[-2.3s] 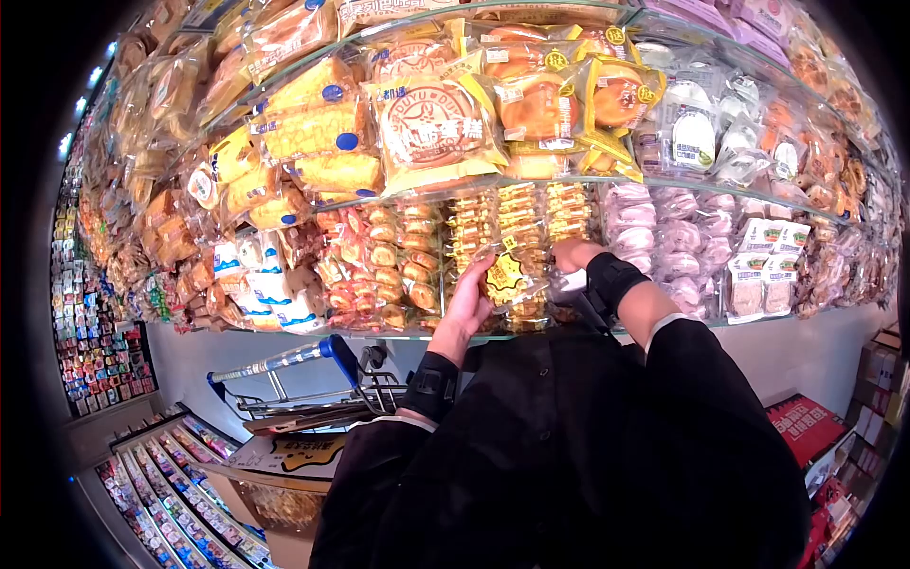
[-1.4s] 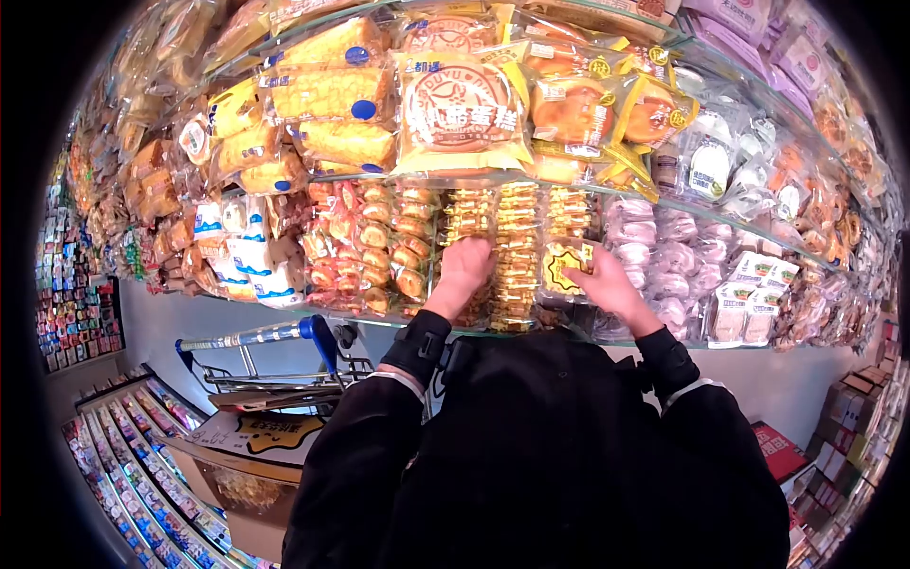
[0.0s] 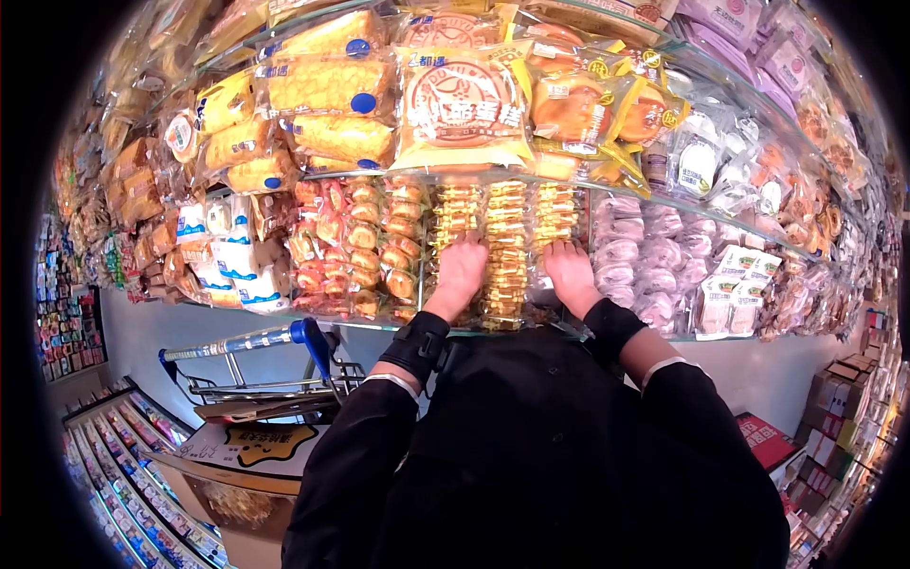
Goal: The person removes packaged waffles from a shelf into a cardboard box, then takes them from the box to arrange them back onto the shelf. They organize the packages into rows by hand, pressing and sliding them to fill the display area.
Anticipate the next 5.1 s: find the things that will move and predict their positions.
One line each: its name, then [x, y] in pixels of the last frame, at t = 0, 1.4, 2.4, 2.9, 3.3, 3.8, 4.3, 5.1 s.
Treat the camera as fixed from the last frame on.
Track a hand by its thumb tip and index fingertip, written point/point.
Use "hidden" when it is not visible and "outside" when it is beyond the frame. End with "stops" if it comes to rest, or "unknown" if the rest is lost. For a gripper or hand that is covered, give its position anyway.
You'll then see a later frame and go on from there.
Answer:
clear waffle packet with yellow label: hidden hidden hidden [308, 527] [308, 489] [311, 474] [292, 502] [550, 403]
clear waffle packet with yellow label: hidden hidden hidden [335, 484] [335, 484] [339, 469] [301, 510] [522, 389]
left hand: [476, 256]/[473, 256] [536, 259]/[530, 256] [386, 513]/[357, 502] [313, 547]/[304, 541] [334, 482]/[283, 472] [336, 468]/[293, 461] [291, 499]/[264, 489] [504, 380]/[480, 353]
right hand: [558, 261]/[553, 251] [543, 276]/[541, 277] [541, 293]/[535, 283] [545, 270]/[543, 266] [535, 280]/[529, 262] [530, 357]/[527, 339] [570, 348]/[566, 330] [541, 388]/[524, 346]

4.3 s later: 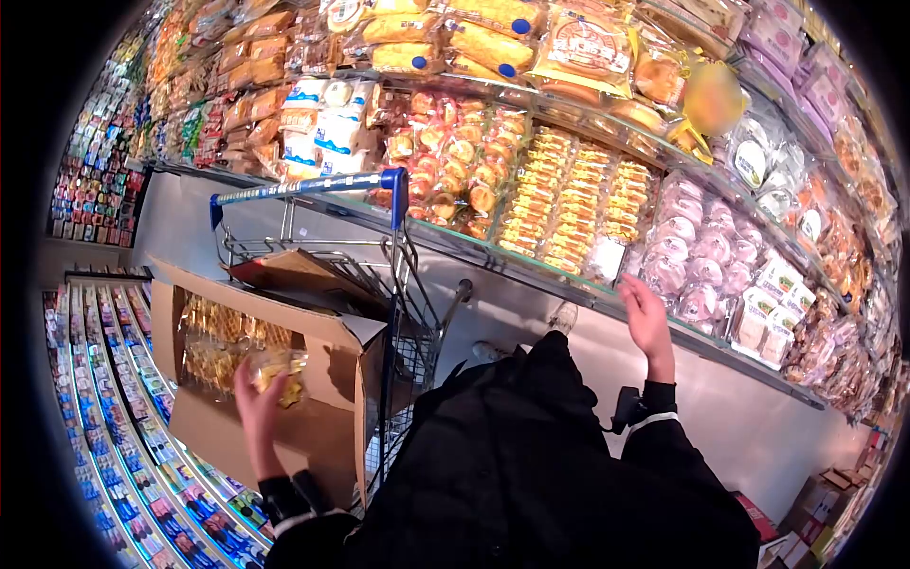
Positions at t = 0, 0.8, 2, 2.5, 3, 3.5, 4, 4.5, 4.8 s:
clear waffle packet with yellow label: [277, 373] [619, 284] [604, 230] [622, 225] [628, 241] [629, 227] [629, 227] [629, 227] hidden
clear waffle packet with yellow label: [283, 387] [590, 276] hidden hidden hidden [578, 229] [584, 236] [617, 262] [609, 250]
left hand: [278, 372]/[253, 354] [580, 252]/[557, 236] [585, 270]/[574, 262] [594, 250]/[587, 246] [595, 259]/[617, 239] [604, 204]/[598, 205] [594, 212]/[587, 187] [604, 237]/[616, 230] [598, 233]/[603, 230]
right hand: [627, 288]/[625, 274] [610, 276]/[597, 245] [620, 250]/[620, 243] [608, 243]/[608, 234] [601, 274]/[599, 270] [597, 262]/[595, 265] [607, 260]/[601, 258] [635, 269]/[635, 261] [615, 251]/[618, 248]

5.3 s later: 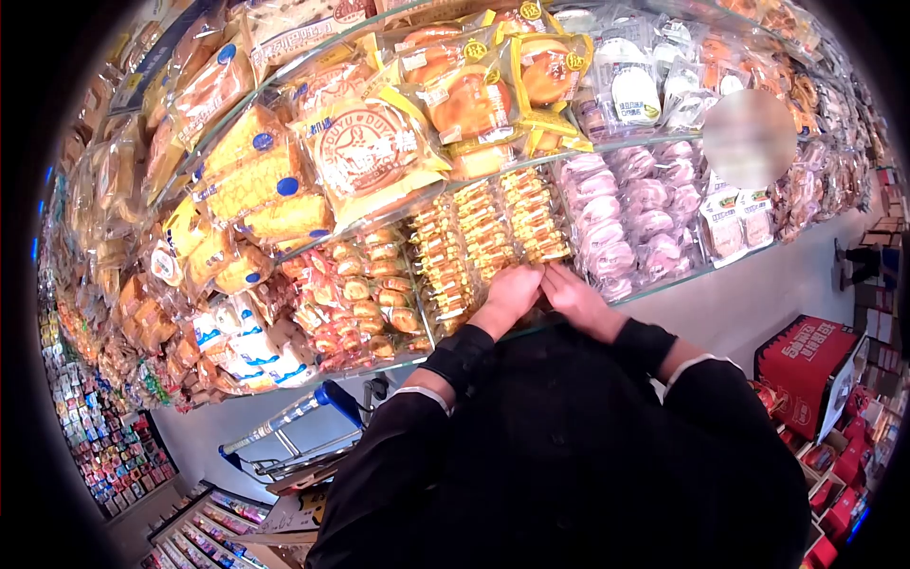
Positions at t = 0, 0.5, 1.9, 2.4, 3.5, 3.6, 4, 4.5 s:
clear waffle packet with yellow label: hidden hidden [340, 534] [338, 514] outside [434, 523] [478, 464] [475, 482]
clear waffle packet with yellow label: hidden hidden [366, 545] [366, 545] [366, 545] [366, 545] [360, 531] outside
left hand: [541, 286]/[535, 273] [538, 277]/[530, 275] [395, 556]/[378, 553] [336, 507]/[347, 514] outside [361, 564]/[369, 544] [370, 521]/[358, 519] outside
right hand: [553, 290]/[549, 277] [550, 294]/[551, 296] [548, 276]/[536, 271] [544, 275]/[532, 272] [435, 560]/[373, 513] [434, 546]/[385, 492] [503, 474]/[458, 440] [525, 441]/[485, 469]

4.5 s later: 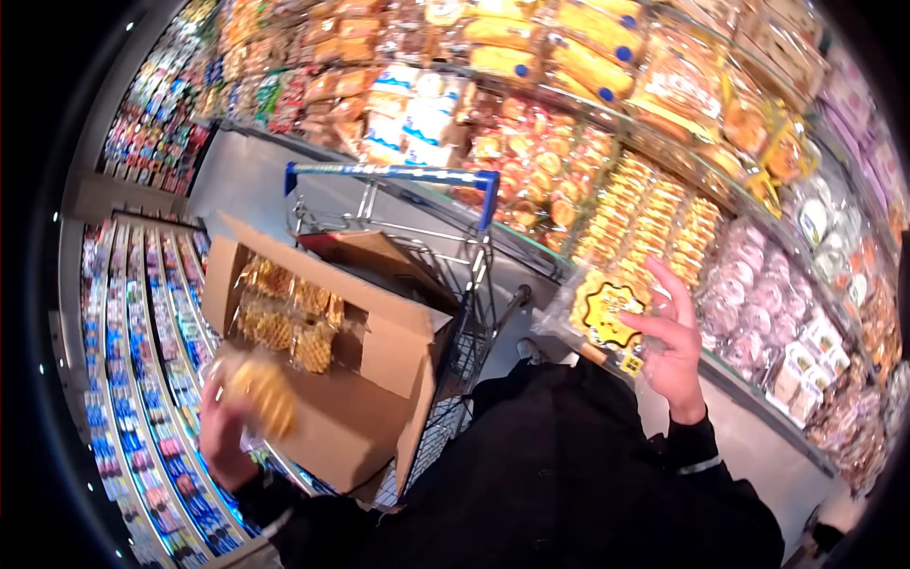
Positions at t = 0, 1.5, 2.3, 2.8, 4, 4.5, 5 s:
clear waffle packet with yellow label: [606, 314] [702, 297] [685, 285] [684, 291] [671, 296] [673, 293] [677, 290]
clear waffle packet with yellow label: [256, 394] [655, 269] [644, 284] [651, 298] [628, 261] [624, 265] [623, 272]
left hand: [232, 399]/[244, 365] [653, 257]/[639, 266] [663, 279]/[652, 278] [662, 287]/[660, 296] [632, 245]/[628, 249] [624, 250]/[624, 253] [631, 254]/[618, 250]
right hand: [644, 331]/[621, 311] [706, 323]/[717, 301] [682, 295]/[685, 278] [677, 311]/[672, 303] [650, 303]/[649, 308] [657, 310]/[654, 312] [661, 308]/[657, 308]

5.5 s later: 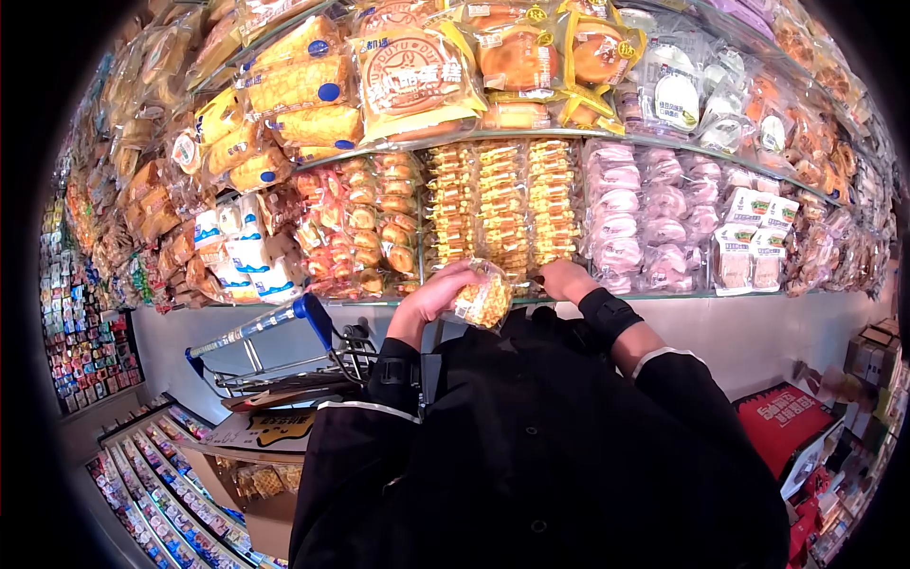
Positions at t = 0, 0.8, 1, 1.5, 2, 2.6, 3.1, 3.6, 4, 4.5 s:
clear waffle packet with yellow label: [482, 296] [558, 279] [585, 280] [554, 274] [545, 277] [549, 276] [556, 271] [555, 272] [555, 271] hidden
left hand: [483, 272]/[483, 266] [540, 253]/[550, 272] [538, 248]/[532, 249] [535, 288]/[536, 266] [523, 286]/[527, 275] [517, 286]/[508, 278] [546, 281]/[539, 271] [538, 269]/[535, 272] [538, 269]/[534, 268] [327, 453]/[304, 421]
right hand: [547, 281]/[549, 280] [560, 293]/[568, 262] [602, 283]/[600, 270] [584, 286]/[575, 270] [570, 281]/[562, 268] [559, 275]/[556, 274] [556, 279]/[562, 273] [532, 284]/[544, 288] [526, 288]/[535, 287] [529, 277]/[534, 293]

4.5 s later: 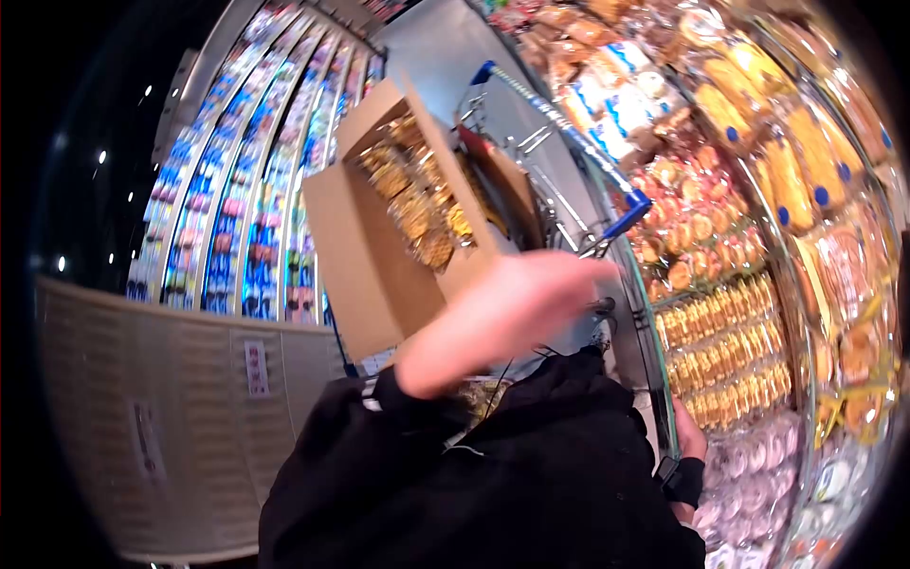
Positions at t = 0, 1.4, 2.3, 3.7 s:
clear waffle packet with yellow label: [456, 222] [423, 206] [699, 462] [692, 429]
left hand: [573, 295]/[611, 267] [402, 210]/[397, 198] [691, 449]/[703, 431] [185, 257]/[185, 245]
right hand: [674, 393]/[658, 400] [694, 413]/[683, 428] [697, 459]/[716, 434] [705, 431]/[712, 422]

